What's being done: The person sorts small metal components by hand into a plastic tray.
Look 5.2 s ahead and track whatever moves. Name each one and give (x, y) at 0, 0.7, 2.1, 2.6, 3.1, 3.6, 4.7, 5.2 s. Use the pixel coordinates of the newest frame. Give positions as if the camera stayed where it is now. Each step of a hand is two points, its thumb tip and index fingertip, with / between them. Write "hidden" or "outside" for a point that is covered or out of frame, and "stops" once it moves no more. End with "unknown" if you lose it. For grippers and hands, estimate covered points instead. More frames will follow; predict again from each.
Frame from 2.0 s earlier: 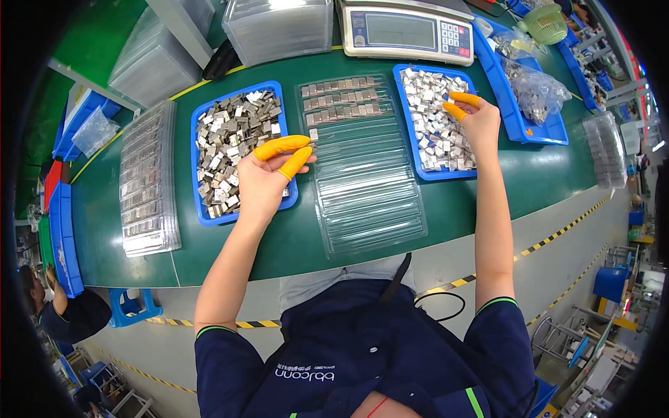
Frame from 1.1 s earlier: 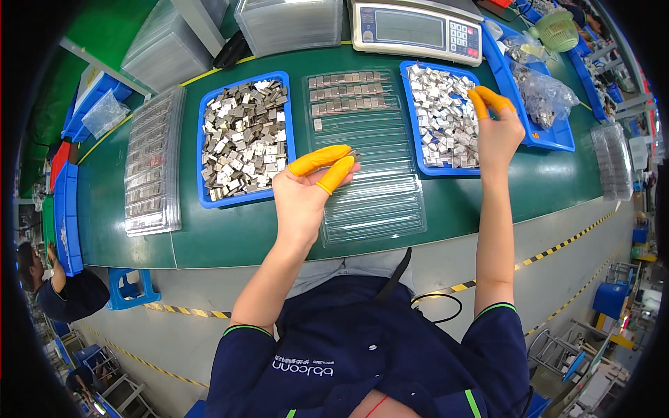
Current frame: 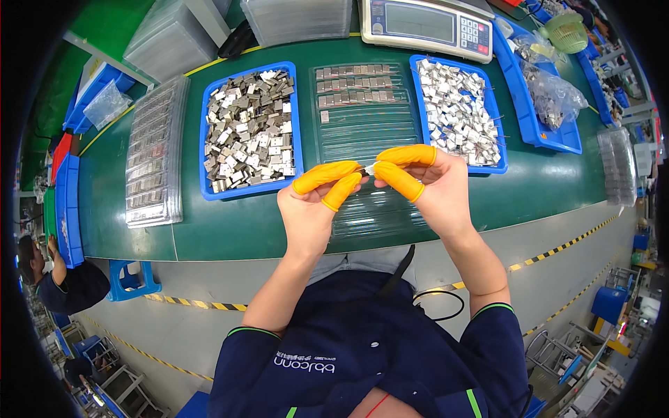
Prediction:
small metal shell: (361, 170) (363, 182) (333, 115) stops
small metal shell: hidden hidden hidden (254, 102) (288, 123) (324, 136) (356, 161) (357, 176)
white insert with wire lead: hidden hidden hidden hidden (468, 97) (481, 98) (367, 160) hidden
left hand: (352, 180)/(350, 163) (347, 191)/(347, 175) (269, 123)/(269, 108) (248, 104)/(248, 97) (279, 130)/(286, 117) (317, 144)/(319, 130) (346, 173)/(341, 153) (346, 184)/(350, 167)
right hand: (383, 173)/(381, 158) (369, 184)/(363, 173) (463, 114)/(469, 106) (474, 109)/(478, 98) (471, 105)/(475, 95) (481, 103)/(484, 99) (381, 165)/(383, 147) (363, 188)/(369, 174)

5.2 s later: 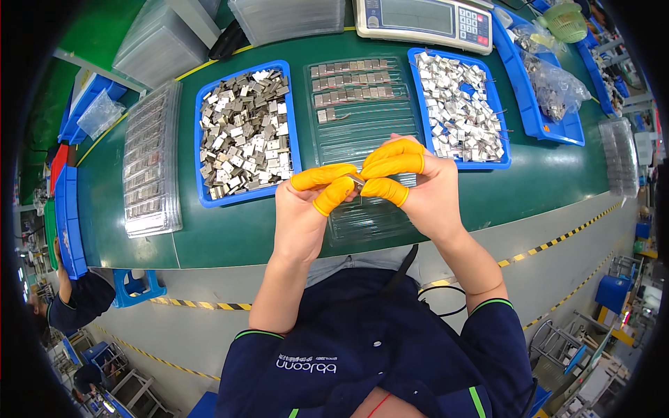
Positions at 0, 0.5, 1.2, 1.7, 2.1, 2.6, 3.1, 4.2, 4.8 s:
small metal shell: (356, 180) (347, 147) (337, 113) stops
small metal shell: hidden hidden hidden hidden (317, 146) (346, 144) (361, 157) hidden (354, 111)
white insert with wire lead: hidden hidden hidden (470, 96) (473, 79) (442, 94) (366, 152) hidden hidden
left hand: (346, 189)/(349, 169) (274, 168)/(291, 150) (269, 139)/(261, 122) (262, 132)/(254, 124) (305, 152)/(306, 136) (339, 154)/(336, 137) (353, 166)/(350, 150) (250, 154)/(245, 136) (259, 128)/(253, 114)
right hand: (364, 191)/(369, 177) (356, 116)/(358, 110) (464, 115)/(469, 100) (475, 105)/(481, 97) (478, 86)/(483, 75) (447, 100)/(448, 93) (377, 155)/(378, 142) (362, 117)/(356, 109) (398, 100)/(397, 91)

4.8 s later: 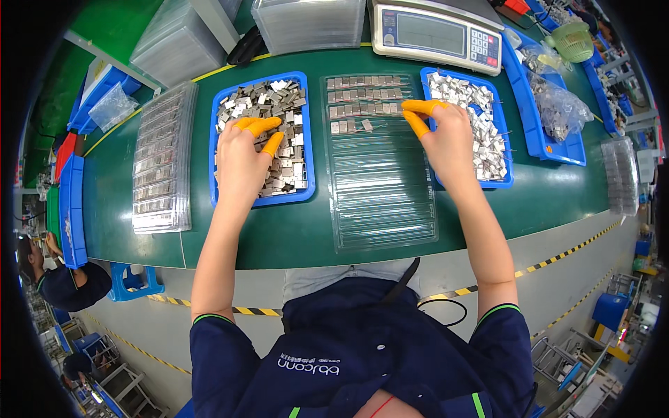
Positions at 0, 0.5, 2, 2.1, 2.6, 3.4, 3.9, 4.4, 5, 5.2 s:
white insert with wire lead: hidden hidden hidden hidden hidden hidden hidden hidden (474, 107) (450, 109)
left hand: (275, 137)/(270, 122) (277, 137)/(273, 124) (303, 134)/(329, 136) (279, 136)/(308, 132) (243, 157)/(262, 150) (345, 158)/(356, 129) (344, 144)/(346, 124) (277, 133)/(272, 121) (283, 136)/(281, 125) (285, 131)/(282, 127)
right hand: (410, 118)/(409, 110) (397, 130)/(391, 121) (387, 127)/(387, 117) (388, 129)/(384, 119) (383, 133)/(377, 123) (383, 139)/(376, 126) (455, 116)/(460, 105) (466, 118)/(472, 109) (482, 109)/(487, 104) (459, 110)/(459, 102)

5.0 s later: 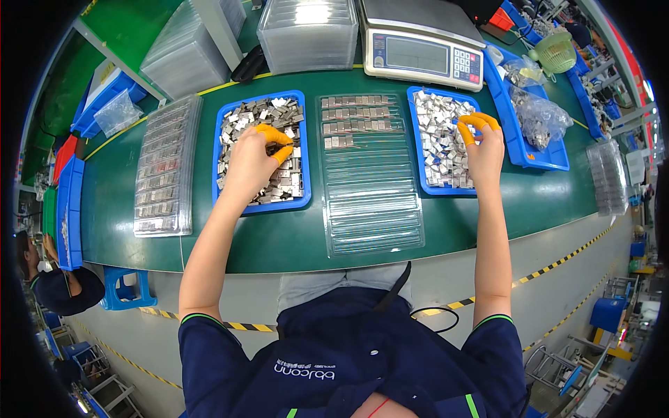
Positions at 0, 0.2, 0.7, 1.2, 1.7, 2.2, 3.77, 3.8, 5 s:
small metal shell: hidden hidden (327, 142) (332, 148) (338, 162) (353, 197) (335, 176) (335, 175) (358, 140)
white insert with wire lead: (457, 120) (434, 123) (360, 135) (364, 145) (347, 161) hidden hidden hidden hidden
left hand: (282, 150)/(280, 139) (284, 144)/(281, 141) (322, 149)/(321, 138) (327, 152)/(326, 139) (331, 165)/(327, 150) (343, 197)/(346, 179) (328, 176)/(333, 176) (330, 177)/(334, 175) (315, 190)/(321, 173)
right hand: (464, 122)/(469, 118) (442, 124)/(442, 117) (364, 143)/(361, 130) (376, 140)/(363, 134) (358, 166)/(355, 151) (356, 200)/(355, 181) (361, 185)/(358, 168) (357, 185)/(355, 169) (382, 142)/(382, 129)

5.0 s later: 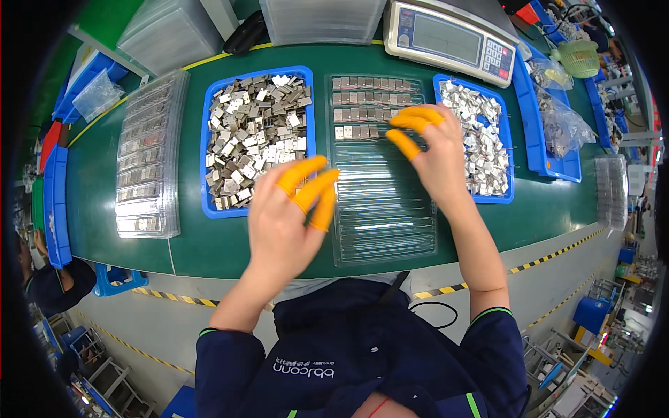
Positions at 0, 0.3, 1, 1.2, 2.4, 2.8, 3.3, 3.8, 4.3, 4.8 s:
small metal shell: hidden hidden hidden hidden hidden (246, 127) (261, 123) (337, 135) (329, 131) (351, 144)
white insert with wire lead: hidden hidden hidden hidden hidden hidden (502, 112) (494, 125) (441, 129) (358, 142)
left hand: (324, 194)/(332, 175) (328, 217)/(336, 202) (277, 118)/(265, 93) (265, 121)/(257, 103) (239, 179)/(246, 156) (240, 134)/(239, 120) (244, 138)/(255, 113) (327, 139)/(331, 125) (326, 139)/(323, 123) (341, 156)/(340, 141)
right hand: (401, 136)/(403, 122) (402, 155)/(405, 142) (469, 166)/(488, 133) (465, 154)/(479, 129) (466, 130)/(469, 120) (484, 130)/(487, 122) (504, 121)/(508, 112) (496, 128)/(500, 125) (441, 119)/(447, 113) (368, 150)/(369, 133)

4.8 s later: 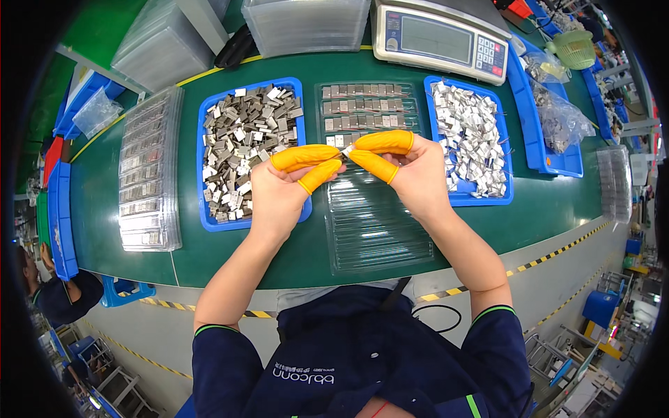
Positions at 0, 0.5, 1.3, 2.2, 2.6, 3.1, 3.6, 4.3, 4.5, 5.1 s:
small metal shell: (340, 154) (340, 163) (382, 134) (372, 139) stops
small metal shell: hidden hidden hidden hidden hidden (240, 123) (328, 138) (353, 153) (354, 156) (366, 184)
white insert with wire lead: hidden hidden hidden hidden hidden (477, 130) (488, 107) (367, 147) (365, 158) (373, 183)
left hand: (331, 166)/(330, 151) (327, 168)/(327, 154) (320, 158)/(321, 136) (247, 135)/(244, 117) (243, 145)/(238, 129) (238, 132)/(232, 120) (315, 147)/(319, 129) (343, 163)/(340, 148) (345, 166)/(342, 150) (355, 186)/(354, 170)
right hand: (358, 159)/(359, 141) (362, 170)/(362, 148) (397, 140)/(399, 129) (443, 130)/(447, 119) (467, 135)/(475, 126) (475, 135)/(490, 130) (488, 118)/(491, 104) (377, 154)/(373, 130) (378, 162)/(376, 143) (374, 186)/(368, 170)

